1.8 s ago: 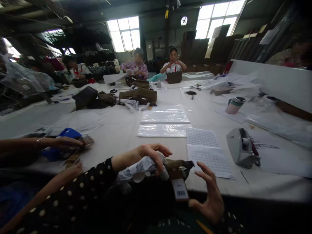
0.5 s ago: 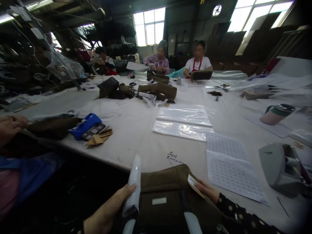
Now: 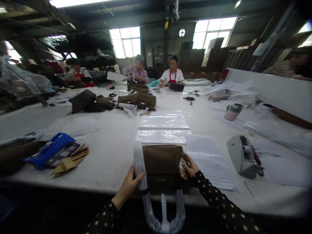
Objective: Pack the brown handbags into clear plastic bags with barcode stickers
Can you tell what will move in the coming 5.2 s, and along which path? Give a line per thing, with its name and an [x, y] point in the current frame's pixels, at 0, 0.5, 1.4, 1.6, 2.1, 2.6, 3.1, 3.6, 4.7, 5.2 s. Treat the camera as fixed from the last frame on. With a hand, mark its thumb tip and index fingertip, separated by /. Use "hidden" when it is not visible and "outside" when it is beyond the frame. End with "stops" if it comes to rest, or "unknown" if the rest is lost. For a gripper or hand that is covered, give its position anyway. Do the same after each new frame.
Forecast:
brown handbag with wrapped handles: [162, 168] [161, 163] [160, 163] [159, 161] [160, 157] stops
clear plastic bag: hidden hidden hidden hidden [160, 124] [161, 123] [159, 124] [160, 124] [162, 117] [161, 109]
left hand: [142, 170]/[138, 159] [147, 153]/[146, 141] [152, 151]/[151, 141] [153, 150]/[151, 141] [139, 132]/[142, 132] [151, 129]/[148, 132] [147, 131]/[146, 131] [148, 131]/[146, 130] [143, 112]/[142, 112] [128, 106]/[131, 104]
right hand: [181, 161]/[183, 151] [163, 154]/[158, 149] [162, 151]/[162, 142] [162, 150]/[162, 142] [172, 150]/[169, 139] [166, 137]/[166, 136] [168, 133]/[168, 132] [171, 132]/[171, 132] [189, 124]/[189, 123] [195, 116]/[192, 115]

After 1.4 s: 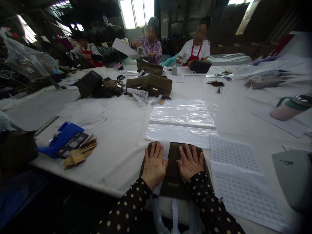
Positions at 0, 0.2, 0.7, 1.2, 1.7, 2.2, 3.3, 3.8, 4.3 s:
brown handbag with wrapped handles: [173, 168] [173, 166] [174, 160] [174, 160] [174, 160] [174, 160] [174, 160] [174, 160] [172, 165]
clear plastic bag: hidden hidden [180, 126] [178, 119] [175, 121] [177, 120] [180, 112] [185, 105] [173, 148]
left hand: [166, 161]/[165, 146] [167, 159]/[165, 146] [150, 135]/[153, 134] [164, 125]/[160, 129] [159, 129]/[158, 129] [161, 129]/[157, 127] [154, 103]/[154, 103] [135, 99]/[139, 94] [136, 160]/[135, 146]
right hand: [179, 160]/[179, 148] [179, 159]/[180, 147] [196, 168]/[192, 150] [182, 138]/[182, 135] [186, 132]/[186, 131] [190, 132]/[190, 131] [217, 122]/[216, 121] [239, 119]/[231, 114] [217, 160]/[202, 151]

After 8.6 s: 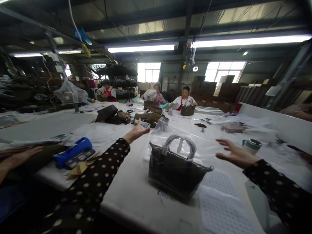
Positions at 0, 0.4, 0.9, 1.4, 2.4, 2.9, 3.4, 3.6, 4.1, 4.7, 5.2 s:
brown handbag with wrapped handles: [175, 173] [175, 173] [176, 167] [174, 174] [173, 176] [172, 171] [167, 150] [164, 162] [165, 164] stops
clear plastic bag: [176, 162] [178, 160] [178, 154] [174, 159] [173, 163] [172, 157] [169, 153] [166, 179] [165, 176] stops
left hand: [150, 129]/[144, 122] [159, 128]/[158, 130] [148, 124]/[142, 125] [137, 135]/[139, 131] [139, 129]/[139, 131] [144, 125]/[143, 127] [139, 151]/[139, 155] [139, 177]/[139, 185] [155, 195]/[162, 194] [234, 203]/[229, 196] [236, 199]/[246, 199]
right hand: [214, 153]/[214, 145] [223, 157]/[230, 148] [223, 147]/[235, 151] [223, 151]/[222, 145] [208, 139]/[209, 141] [203, 132]/[204, 132] [208, 161]/[208, 162] [205, 190]/[205, 195] outside [248, 216]/[247, 211] [250, 210]/[247, 205]

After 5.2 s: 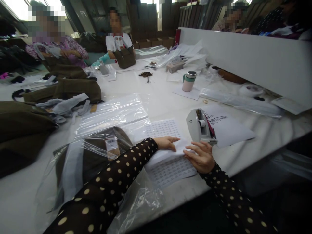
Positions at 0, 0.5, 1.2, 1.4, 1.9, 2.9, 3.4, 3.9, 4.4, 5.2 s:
brown handbag with wrapped handles: [93, 159] [93, 159] [93, 159] [93, 159] [93, 159] [93, 159] [64, 194] [103, 184] [65, 214] outside
clear plastic bag: [100, 175] [100, 175] [100, 175] [100, 175] [100, 175] [90, 181] outside [93, 196] outside hidden
small barcode sticker: hidden hidden [127, 140] [61, 151] [55, 159] [42, 169] hidden hidden hidden hidden
left hand: [176, 151]/[184, 142] [173, 152]/[180, 140] [114, 190]/[122, 176] [48, 199]/[53, 180] [68, 182]/[65, 168] unknown
right hand: [186, 154]/[184, 152] [187, 156]/[184, 155] [131, 138]/[135, 140] [64, 147]/[77, 148] [47, 152]/[66, 157] outside unknown

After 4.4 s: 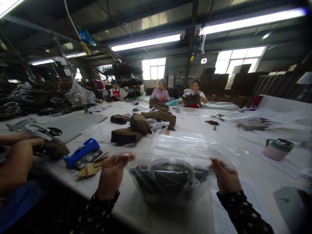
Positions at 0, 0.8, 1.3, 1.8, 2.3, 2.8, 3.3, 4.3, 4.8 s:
brown handbag with wrapped handles: [171, 185] [165, 184] [166, 185] [171, 161] [173, 160] [173, 169] stops
clear plastic bag: [172, 179] [170, 172] [169, 168] [171, 144] [175, 175] [176, 188] [178, 189] [177, 184] [177, 184]
left hand: [129, 157]/[129, 156] [117, 141]/[113, 143] [117, 142]/[120, 136] [134, 120]/[136, 123] [142, 179]/[144, 185] [138, 194]/[141, 197] [163, 177]/[163, 179] [176, 190]/[173, 176] [175, 189]/[173, 177]
right hand: [213, 159]/[212, 161] [247, 150]/[250, 152] [245, 164]/[242, 158] [222, 116]/[224, 118] [227, 197]/[226, 203] outside outside unknown

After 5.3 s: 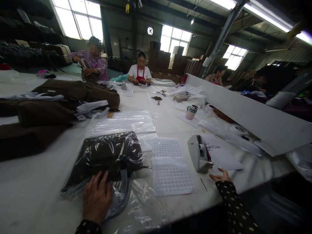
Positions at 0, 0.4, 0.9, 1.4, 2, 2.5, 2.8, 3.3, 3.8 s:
clear plastic bag: [115, 175] [115, 175] [115, 175] [117, 182] [95, 193] [90, 195] [101, 186] [104, 185] [101, 189]
left hand: [109, 184]/[106, 174] [102, 188]/[97, 177] [106, 188]/[92, 178] outside/[125, 228] outside [96, 228]/[91, 208] [96, 229]/[87, 210] [97, 231]/[97, 212] outside/[94, 213]
right hand: [210, 175]/[219, 173] [142, 166]/[144, 156] [107, 169]/[107, 154] [154, 188]/[147, 197] [118, 192]/[117, 175] [66, 219]/[83, 214] [88, 201]/[94, 191] [86, 194]/[93, 190] [88, 166]/[95, 154]

